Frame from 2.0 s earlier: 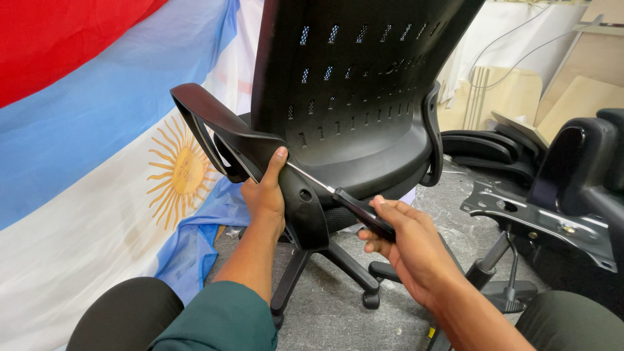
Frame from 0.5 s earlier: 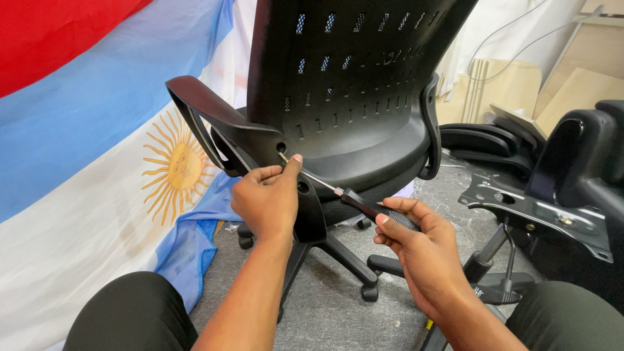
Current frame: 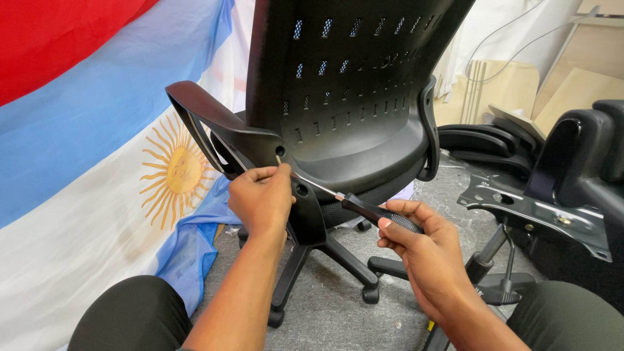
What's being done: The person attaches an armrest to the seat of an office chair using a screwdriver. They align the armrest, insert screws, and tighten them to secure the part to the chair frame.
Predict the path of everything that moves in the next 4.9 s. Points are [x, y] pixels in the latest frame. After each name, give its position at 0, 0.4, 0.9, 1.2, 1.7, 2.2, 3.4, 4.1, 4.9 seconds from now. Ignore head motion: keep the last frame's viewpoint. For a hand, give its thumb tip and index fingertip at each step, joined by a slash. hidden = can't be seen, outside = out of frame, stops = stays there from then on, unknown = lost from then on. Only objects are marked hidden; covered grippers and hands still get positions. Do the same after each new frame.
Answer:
black-handled screwdriver: [355, 204] [372, 203] [380, 204] [388, 198] [408, 203] [442, 219] [575, 208] [581, 195] [539, 195]
small metal screw: [279, 160] [291, 167] [297, 183] [322, 187] [364, 198] [398, 217] hidden hidden hidden
left hand: [284, 166]/[281, 173] [292, 173]/[286, 172] [298, 187]/[308, 187] [328, 190]/[334, 194] [369, 200]/[374, 211] [396, 217]/[399, 230] [405, 229]/[401, 242] [391, 230]/[390, 241] [375, 212]/[374, 223]
right hand: [384, 222]/[384, 209] [403, 222]/[403, 208] [414, 222]/[412, 210] [426, 214]/[419, 209] [420, 228]/[407, 218] [402, 227]/[402, 228] [528, 214]/[528, 214] [565, 213]/[566, 212] [525, 209]/[523, 211]

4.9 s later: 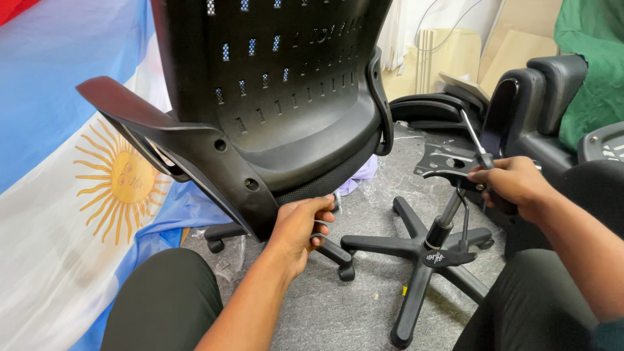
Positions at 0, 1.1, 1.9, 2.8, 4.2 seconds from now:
black-handled screwdriver: [485, 162] [315, 220] [299, 214] [297, 212] [297, 202]
left hand: [330, 199]/[330, 210] [249, 188]/[214, 186] [248, 187]/[231, 174] stops
right hand: [473, 177]/[473, 179] [332, 239]/[321, 222] [318, 225]/[305, 215] [311, 215]/[316, 220] [324, 221]/[304, 190]

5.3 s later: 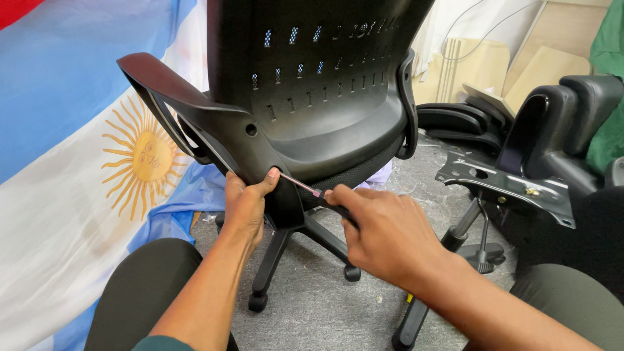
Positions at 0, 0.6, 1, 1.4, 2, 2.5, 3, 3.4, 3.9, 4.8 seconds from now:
black-handled screwdriver: [328, 199] [335, 197] [333, 195] [330, 196] [340, 194] [336, 199] [333, 197] [334, 195] [339, 192] [342, 192]
right hand: [346, 223]/[335, 197] [343, 197]/[346, 206] [350, 196]/[351, 207] [339, 204]/[345, 218] [366, 195]/[346, 196] [359, 204]/[343, 200] [341, 218]/[334, 196] [360, 220]/[343, 196] [358, 188]/[345, 196] [373, 208]/[357, 191]

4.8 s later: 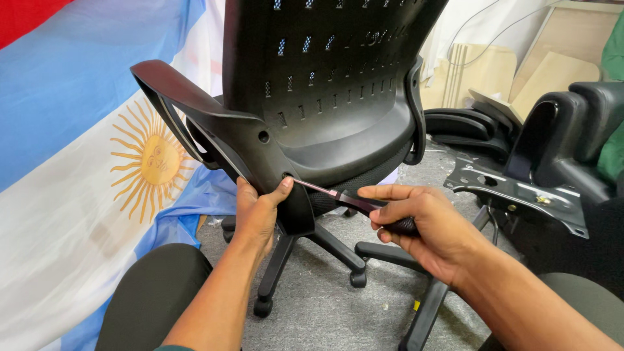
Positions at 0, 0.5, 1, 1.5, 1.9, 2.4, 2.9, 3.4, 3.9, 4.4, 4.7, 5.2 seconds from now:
black-handled screwdriver: [348, 199] [342, 207] [343, 200] [347, 195] [342, 202] [341, 206] [341, 206] [347, 203] [345, 204] [343, 205] [339, 209] [342, 200]
right hand: [379, 216]/[363, 198] [359, 207]/[358, 220] [355, 220]/[351, 194] [371, 184]/[365, 193] [357, 220]/[367, 197] [366, 224]/[374, 208] [367, 224]/[375, 215] [375, 215]/[377, 204] [378, 216]/[384, 211] [384, 222]/[383, 217] [360, 241]/[363, 219] [368, 223]/[371, 202]

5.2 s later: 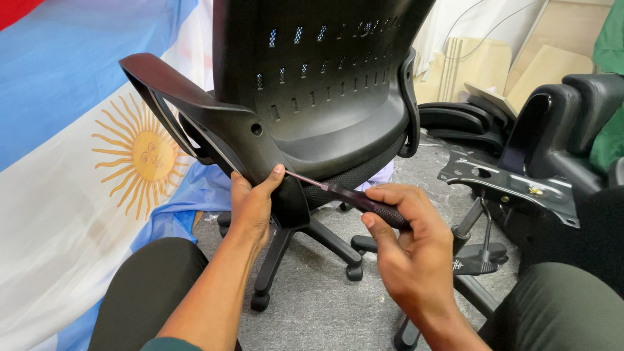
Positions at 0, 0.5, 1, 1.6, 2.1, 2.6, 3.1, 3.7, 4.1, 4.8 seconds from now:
right hand: [367, 215]/[370, 194] [370, 205]/[375, 194] [361, 219]/[366, 196] [355, 230]/[355, 205] [369, 228]/[369, 204] [370, 197]/[363, 221] [367, 226]/[372, 201] [372, 201]/[380, 195] [364, 216]/[372, 196] [376, 214]/[393, 187]

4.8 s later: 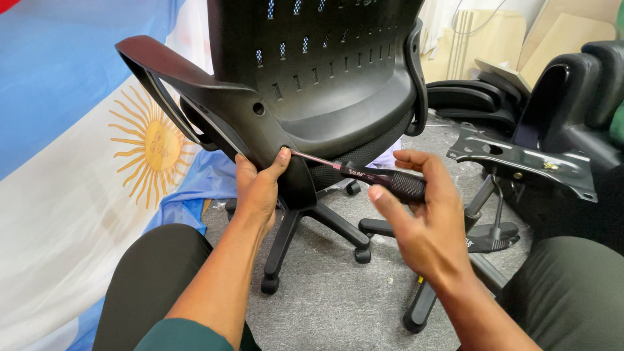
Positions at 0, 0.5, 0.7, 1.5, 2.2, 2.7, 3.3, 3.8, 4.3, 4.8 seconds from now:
right hand: [378, 194]/[396, 165] [378, 195]/[389, 170] [376, 196]/[382, 171] [370, 195]/[380, 173] [378, 198]/[383, 171] [381, 193]/[383, 177] [374, 200]/[388, 175] [380, 194]/[387, 173] [369, 201]/[385, 171] [365, 204]/[373, 181]

